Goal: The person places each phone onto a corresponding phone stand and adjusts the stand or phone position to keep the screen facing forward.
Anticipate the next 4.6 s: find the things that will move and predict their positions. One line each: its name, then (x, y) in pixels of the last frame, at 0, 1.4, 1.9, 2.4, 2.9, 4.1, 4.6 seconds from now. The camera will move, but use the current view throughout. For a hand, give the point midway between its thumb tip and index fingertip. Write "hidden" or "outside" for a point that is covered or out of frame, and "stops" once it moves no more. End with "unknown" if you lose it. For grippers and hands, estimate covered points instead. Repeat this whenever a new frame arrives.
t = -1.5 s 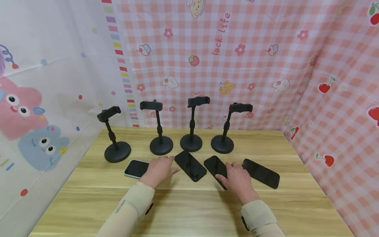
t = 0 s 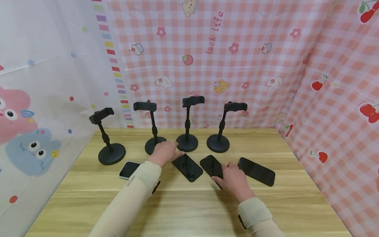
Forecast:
black phone stand: (188, 124) (188, 124) (188, 124) (190, 129) (190, 136) stops
black smartphone: (187, 167) (187, 167) (187, 167) (186, 167) (183, 172) stops
left hand: (181, 148) (188, 119) (191, 119) (191, 122) (191, 130) (189, 133) (188, 136)
right hand: (216, 169) (219, 184) (221, 183) (218, 183) (213, 179) (209, 179) (209, 179)

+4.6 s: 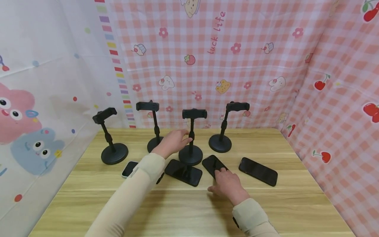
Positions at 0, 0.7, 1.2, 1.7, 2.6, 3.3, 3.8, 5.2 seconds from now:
left hand: (190, 136) (182, 139) (173, 149) (164, 158) (157, 162) (153, 163) stops
right hand: (211, 179) (208, 178) (206, 176) (205, 175) (197, 171) (192, 169) (189, 172) (187, 177)

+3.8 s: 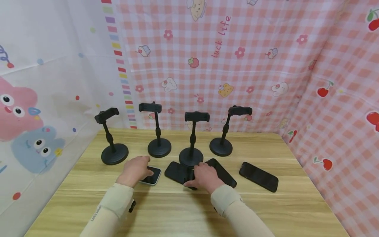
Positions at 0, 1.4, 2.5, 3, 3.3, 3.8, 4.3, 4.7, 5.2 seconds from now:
black smartphone: (184, 175) (184, 177) (186, 176) (190, 169) (193, 166) (195, 161) (196, 158) (196, 155) (197, 150)
left hand: (151, 165) (152, 166) (155, 163) (157, 161) (158, 160) (161, 158) (163, 155) (165, 152) (167, 150)
right hand: (190, 174) (187, 179) (192, 180) (196, 173) (198, 170) (201, 167) (201, 164) (200, 161) (201, 156)

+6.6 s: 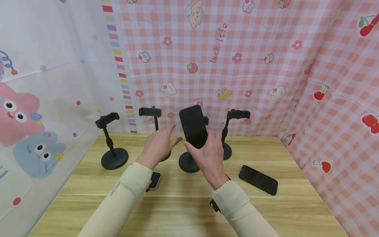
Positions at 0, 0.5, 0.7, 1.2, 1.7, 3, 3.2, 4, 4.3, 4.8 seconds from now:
black smartphone: (194, 127) (195, 123) (199, 122) (201, 121) (203, 119) (204, 121) (204, 121) (197, 118) stops
left hand: (178, 131) (188, 122) (191, 123) (192, 124) (192, 124) (196, 120) (196, 124) (189, 117) stops
right hand: (194, 135) (196, 131) (198, 130) (200, 129) (201, 127) (204, 125) (206, 118) (201, 116) stops

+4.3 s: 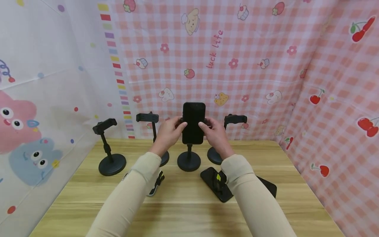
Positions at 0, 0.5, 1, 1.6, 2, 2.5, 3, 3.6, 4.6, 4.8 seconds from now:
left hand: (186, 122) (185, 121) (184, 121) (183, 120) (185, 120) (184, 125) (184, 138) (185, 142) (185, 148) (185, 151)
right hand: (198, 121) (196, 121) (196, 121) (195, 119) (197, 119) (199, 119) (201, 126) (202, 134) (204, 145) (203, 150)

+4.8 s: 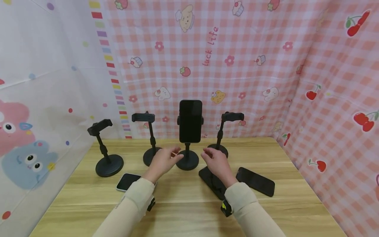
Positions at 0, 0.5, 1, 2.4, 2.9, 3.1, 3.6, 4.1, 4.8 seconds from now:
left hand: (182, 150) (176, 162) (164, 172) (147, 167) (143, 164) (143, 161) (142, 153) (139, 140) (137, 121)
right hand: (201, 149) (202, 163) (211, 174) (219, 185) stops

